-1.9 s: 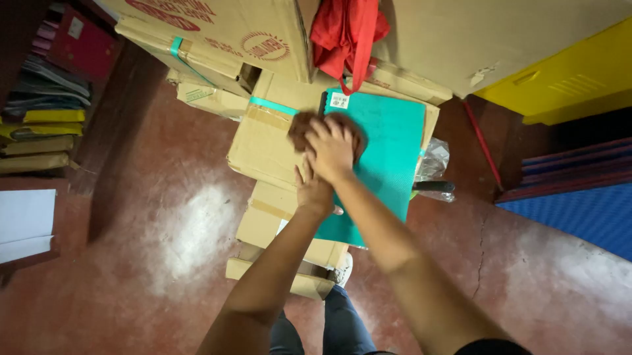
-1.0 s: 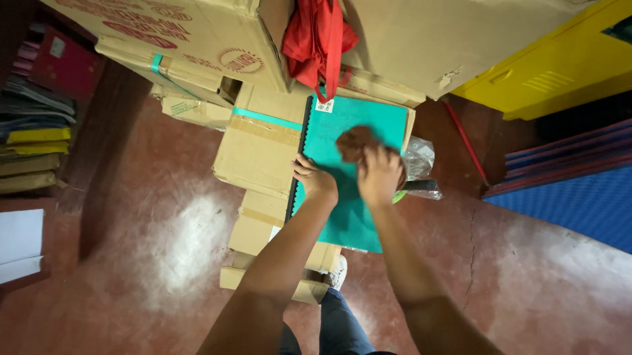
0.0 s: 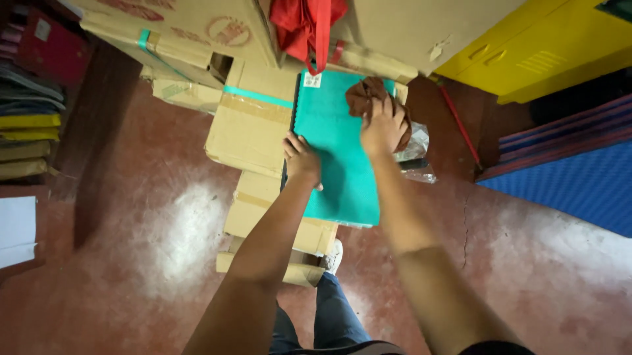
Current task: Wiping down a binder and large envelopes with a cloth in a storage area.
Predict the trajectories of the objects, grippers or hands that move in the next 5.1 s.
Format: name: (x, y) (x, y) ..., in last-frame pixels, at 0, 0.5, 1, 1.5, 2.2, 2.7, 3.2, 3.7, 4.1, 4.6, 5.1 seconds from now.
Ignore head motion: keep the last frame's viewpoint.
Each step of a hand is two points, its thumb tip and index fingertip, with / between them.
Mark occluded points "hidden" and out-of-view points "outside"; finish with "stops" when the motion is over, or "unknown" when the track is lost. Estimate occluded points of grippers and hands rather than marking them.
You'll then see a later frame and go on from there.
brown cloth: (376, 106) (355, 164) (308, 198) (332, 180) (342, 158) (368, 99) (354, 139) (319, 135) (363, 100) (359, 177) (374, 191)
left hand: (318, 187)/(298, 138) (299, 177)/(286, 159) (276, 179)/(294, 180) (286, 187)/(288, 193) (335, 196)/(316, 144) (335, 194)/(322, 144) (335, 193)/(323, 147) (331, 197)/(319, 158) (335, 200)/(329, 150) (333, 196)/(325, 149) (359, 225)/(363, 198)
right hand: (365, 114)/(373, 100) (348, 177)/(356, 162) (299, 220)/(296, 201) (311, 189)/(315, 173) (346, 176)/(344, 153) (357, 112)/(365, 93) (349, 154)/(351, 135) (305, 151)/(301, 129) (354, 109)/(355, 85) (355, 195)/(362, 175) (365, 197)/(379, 183)

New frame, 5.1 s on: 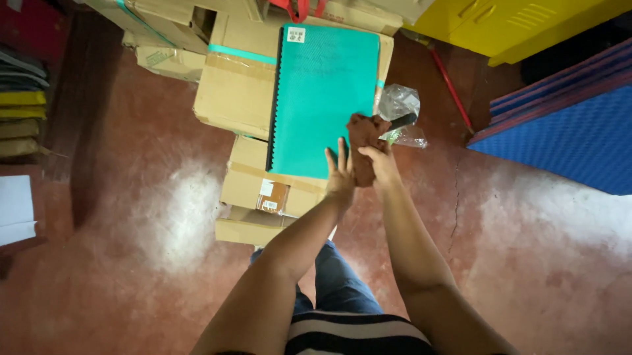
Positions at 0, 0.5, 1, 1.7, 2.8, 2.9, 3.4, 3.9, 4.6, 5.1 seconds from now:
teal spiral-bound binder: (324, 102) (317, 99) (339, 89) (315, 90) (308, 87) (308, 86) (306, 83) (307, 84) (306, 97) (310, 90)
brown cloth: (366, 144) (374, 138) (422, 78) (339, 70) (286, 70) (315, 89) (338, 66) (362, 59) (362, 85) (350, 128)
left hand: (353, 181)/(356, 154) (337, 148)/(342, 134) (298, 133)/(294, 116) (271, 47)/(259, 41) (267, 73)/(255, 56) (265, 73)/(256, 56) (265, 73)/(258, 55) (264, 71)/(258, 55) (270, 75)/(266, 58) (271, 72)/(268, 55)
right hand: (358, 149)/(371, 137) (380, 135)/(372, 125) (395, 145)/(425, 81) (333, 91)/(355, 57) (273, 99)/(269, 79) (308, 117)/(300, 96) (318, 85)/(322, 74) (355, 74)/(352, 61) (352, 97)/(353, 87) (344, 145)/(340, 130)

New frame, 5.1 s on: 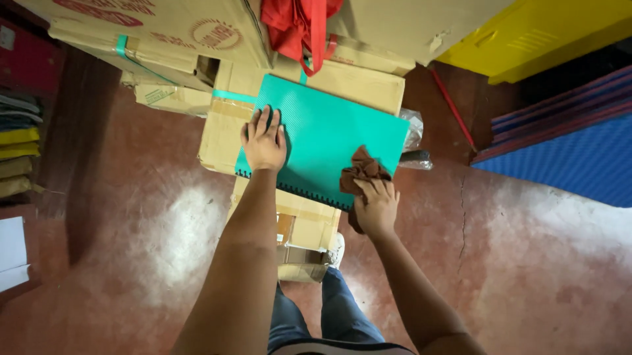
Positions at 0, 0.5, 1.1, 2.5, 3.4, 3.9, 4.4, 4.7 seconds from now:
teal spiral-bound binder: (322, 142) (315, 132) (314, 127) (312, 128) stops
brown cloth: (364, 179) (377, 128) (403, 128) (323, 94) (328, 88) (325, 137) (282, 158) (351, 149)
left hand: (282, 127)/(278, 110) (274, 135)/(262, 118) (232, 141)/(225, 126) (254, 146)/(226, 128) (253, 145)/(228, 129) (249, 147)/(225, 131) (253, 149)/(229, 130) (254, 148)/(237, 132)
right hand: (359, 196)/(354, 182) (372, 147)/(368, 134) (400, 139)/(395, 123) (306, 92)/(309, 89) (308, 97)/(313, 84) (325, 161)/(323, 157) (269, 188)/(260, 174) (351, 172)/(343, 158)

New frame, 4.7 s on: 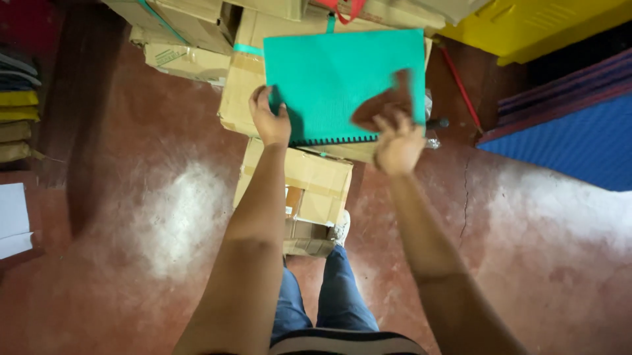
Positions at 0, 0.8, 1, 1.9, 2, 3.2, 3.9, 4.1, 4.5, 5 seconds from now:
teal spiral-bound binder: (346, 87) (359, 84) (379, 78) (422, 107) (451, 116) (365, 99) (393, 85) (429, 45) (364, 40) (358, 86)
brown cloth: (387, 109) (397, 116) (428, 106) (483, 64) (462, 72) (441, 117) (458, 123) (481, 75) (392, 119) (402, 129)
left hand: (287, 105)/(272, 86) (307, 133)/(320, 121) (340, 133)/(346, 117) (392, 111)/(381, 87) (423, 110)/(429, 101) (369, 85)/(391, 7) (324, 108)/(317, 89) (357, 86)/(344, 67) (370, 46)/(353, 34) (391, 83)/(377, 74)
right hand: (385, 134)/(378, 119) (381, 150)/(380, 120) (410, 136)/(414, 115) (470, 109)/(492, 56) (455, 122)/(494, 55) (428, 92)/(465, 47) (453, 97)/(490, 50) (494, 37)/(537, 18) (409, 79)/(412, 68) (417, 71)/(402, 71)

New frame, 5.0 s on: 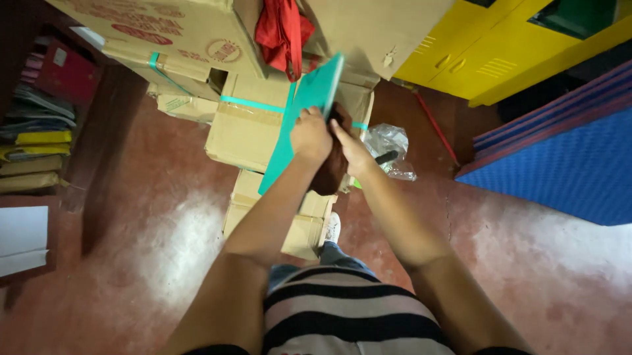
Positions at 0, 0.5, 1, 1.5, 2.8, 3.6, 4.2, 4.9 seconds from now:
teal spiral-bound binder: (301, 126) (310, 143) (312, 127) (299, 110) (303, 122) (297, 121) (291, 110) (286, 111)
brown cloth: (333, 158) (360, 164) (342, 173) (277, 148) (286, 119) (327, 120) (302, 148) (251, 133)
left hand: (327, 124)/(315, 118) (346, 153)/(338, 146) (332, 141)/(332, 121) (266, 171)/(268, 148) (278, 169)/(282, 154) (284, 168)/(288, 141) (275, 169)/(264, 143) (207, 121)/(208, 120)
right hand: (334, 115)/(333, 115) (356, 139)/(368, 131) (332, 151)/(334, 150) (267, 148)/(267, 132) (295, 146)/(285, 130) (332, 135)/(333, 132) (311, 171)/(307, 153) (249, 138)/(255, 118)

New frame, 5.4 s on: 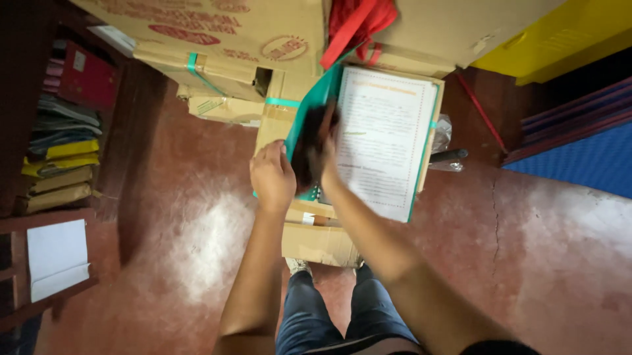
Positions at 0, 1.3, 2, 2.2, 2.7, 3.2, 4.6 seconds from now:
teal spiral-bound binder: (365, 140) (386, 144) (433, 149) (459, 133) (426, 123) (359, 136) (365, 145)
brown cloth: (313, 146) (413, 159) (461, 170) (477, 172) (459, 172) (440, 166) (317, 105)
left hand: (285, 150)/(284, 144) (359, 148)/(333, 132) (413, 174)/(401, 155) (421, 171)/(403, 154) (446, 123)/(408, 113) (328, 167)/(312, 147) (303, 156)/(290, 140)
right hand: (306, 138)/(322, 112) (404, 167)/(438, 140) (454, 172)/(458, 135) (483, 165)/(481, 144) (450, 159)/(467, 149) (463, 166)/(454, 143) (308, 153)/(296, 129)

